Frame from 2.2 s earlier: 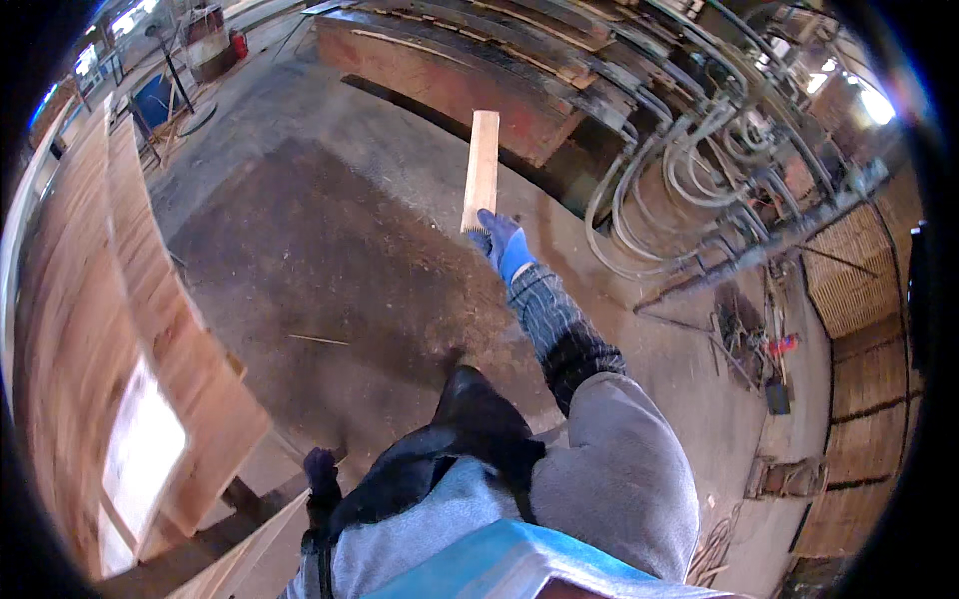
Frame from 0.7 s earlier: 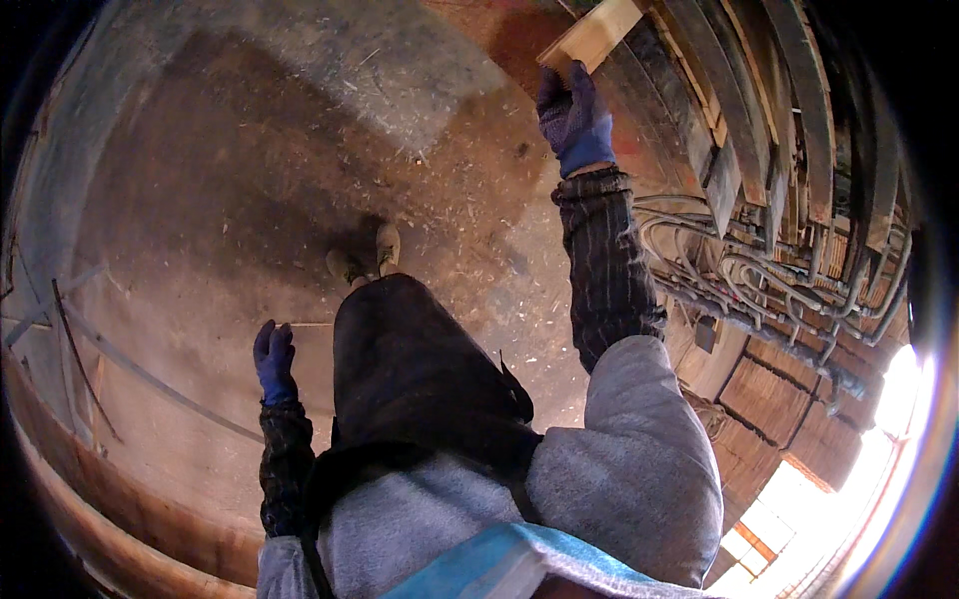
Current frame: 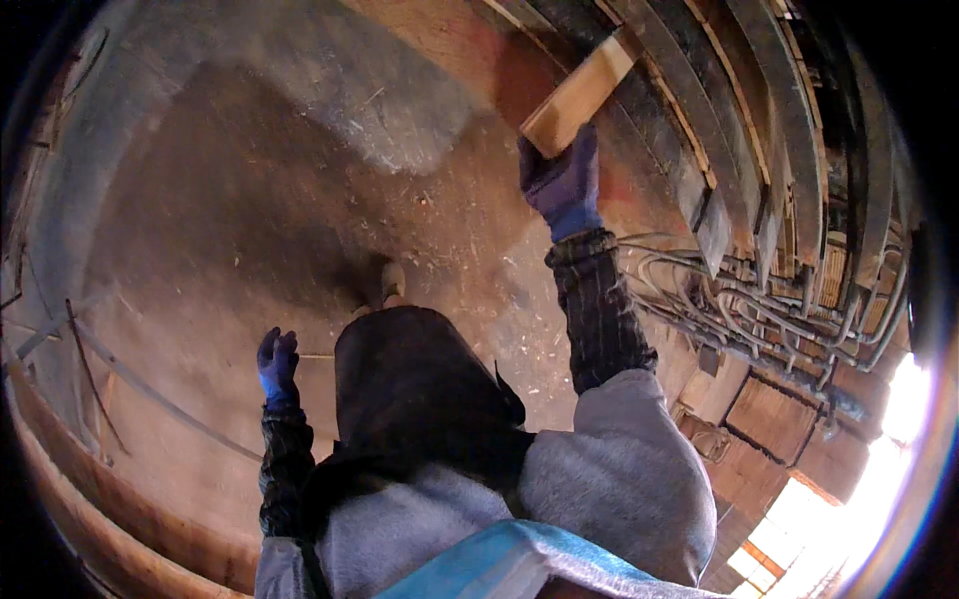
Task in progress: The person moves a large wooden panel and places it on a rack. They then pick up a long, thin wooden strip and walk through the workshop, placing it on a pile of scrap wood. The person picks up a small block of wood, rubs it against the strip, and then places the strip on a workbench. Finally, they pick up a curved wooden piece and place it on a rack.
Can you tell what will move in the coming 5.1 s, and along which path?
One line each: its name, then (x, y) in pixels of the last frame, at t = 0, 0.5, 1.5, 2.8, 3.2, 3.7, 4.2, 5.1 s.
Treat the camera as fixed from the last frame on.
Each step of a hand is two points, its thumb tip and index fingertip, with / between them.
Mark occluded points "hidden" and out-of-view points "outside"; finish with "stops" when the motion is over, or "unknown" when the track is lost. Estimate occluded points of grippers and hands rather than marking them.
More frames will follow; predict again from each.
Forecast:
left hand: (280, 337)/(277, 329) (231, 337)/(207, 339) (49, 136)/(51, 137) unknown
right hand: (591, 129)/(553, 120) (439, 163)/(436, 161) unknown

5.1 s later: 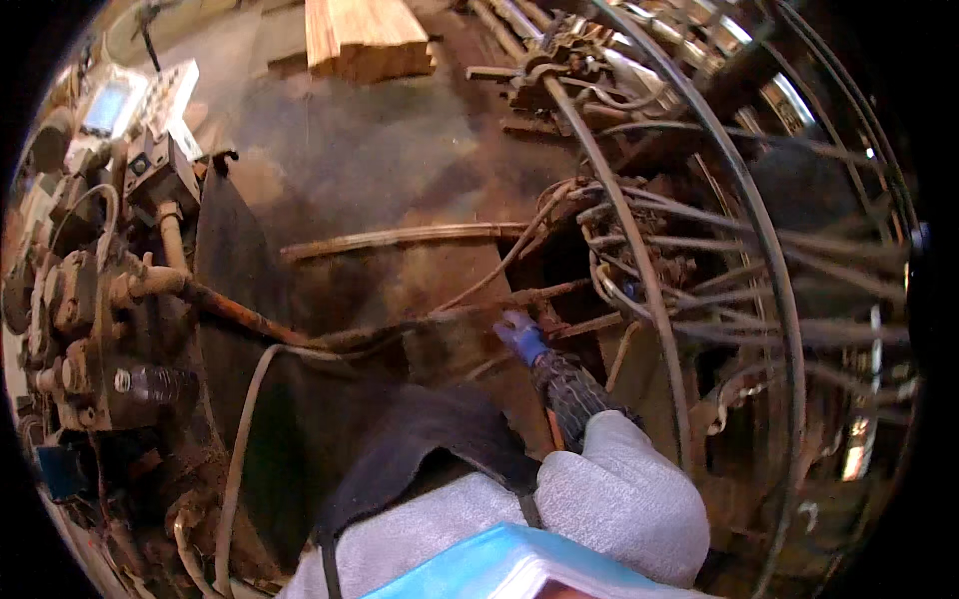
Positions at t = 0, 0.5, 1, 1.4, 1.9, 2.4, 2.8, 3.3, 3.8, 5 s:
left hand: (314, 471)/(310, 466) (294, 234)/(296, 235) (289, 201)/(292, 202) (275, 138)/(272, 138) (269, 141)/(268, 146) (263, 150)/(250, 145) (242, 177)/(220, 183) (272, 163)/(248, 173) (264, 107)/(246, 114) (419, 134)/(413, 138)
right hand: (495, 316)/(499, 304) (463, 219)/(473, 215) (421, 114)/(429, 115) (400, 84)/(408, 88) (400, 112)/(409, 120) (413, 95)/(418, 100) (426, 82)/(430, 85) (392, 65)/(395, 68) (393, 59)/(396, 62) (258, 120)/(255, 129)

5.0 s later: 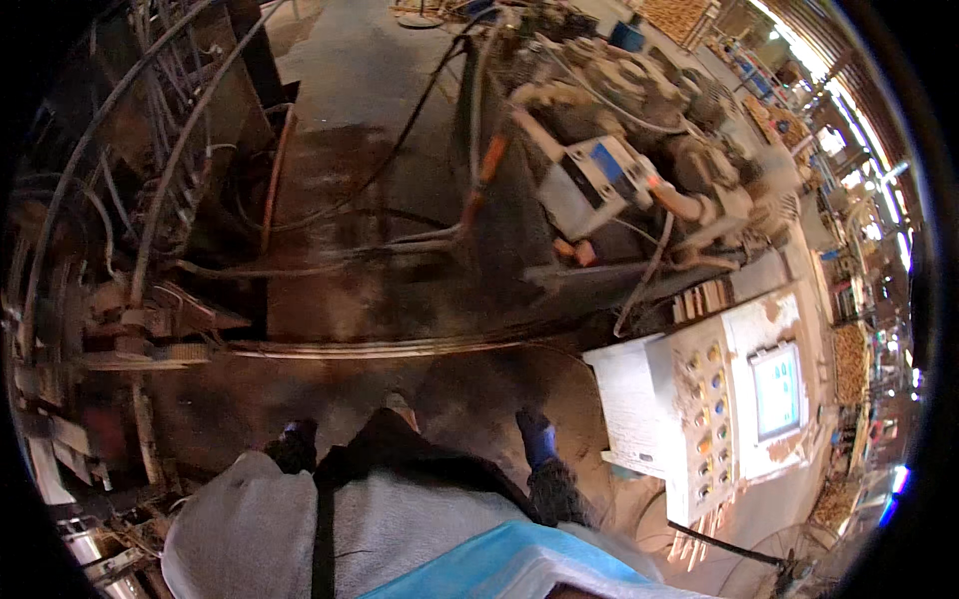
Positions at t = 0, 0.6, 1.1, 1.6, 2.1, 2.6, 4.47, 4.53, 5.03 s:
long thin wooden strip: hidden hidden (452, 29) (453, 42) (466, 39) (501, 34) hidden hidden hidden
left hand: (301, 408)/(310, 407) (346, 158)/(340, 153) (406, 50)/(407, 43) (463, 53)/(471, 54) (454, 2)/outside (491, 53)/(501, 65) unknown
right hand: (518, 417)/(520, 407) (425, 191)/(426, 187) (444, 135)/(446, 137) (423, 126)/(429, 133) (416, 131)/(424, 135) (414, 233)/(423, 248) unknown

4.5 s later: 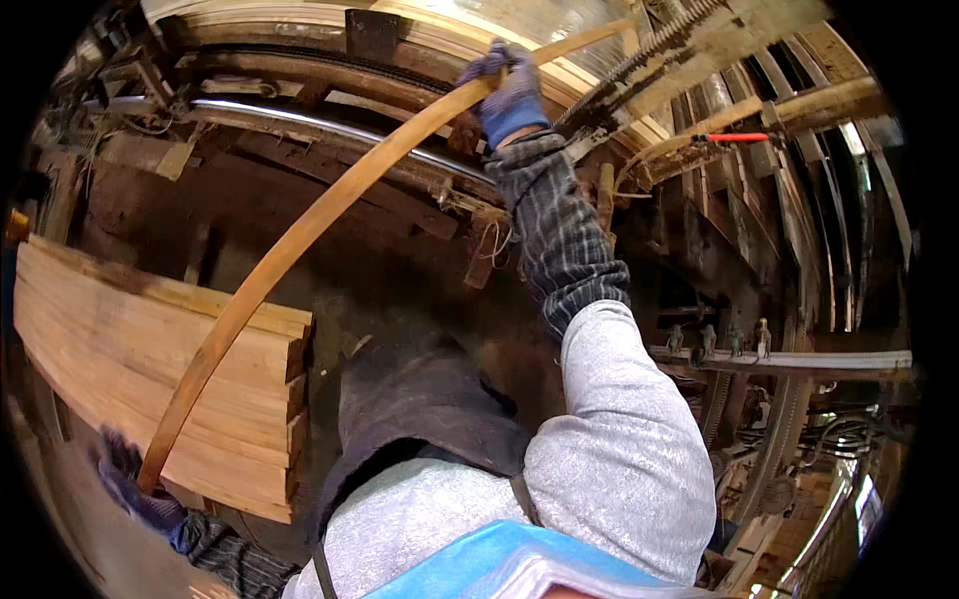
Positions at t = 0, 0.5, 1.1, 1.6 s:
long thin wooden strip: (360, 175) (442, 19) outside outside
left hand: (111, 476)/(102, 449) (277, 102)/(280, 100) outside outside
right hand: (508, 44)/(501, 49) (552, 21)/(544, 20) outside outside

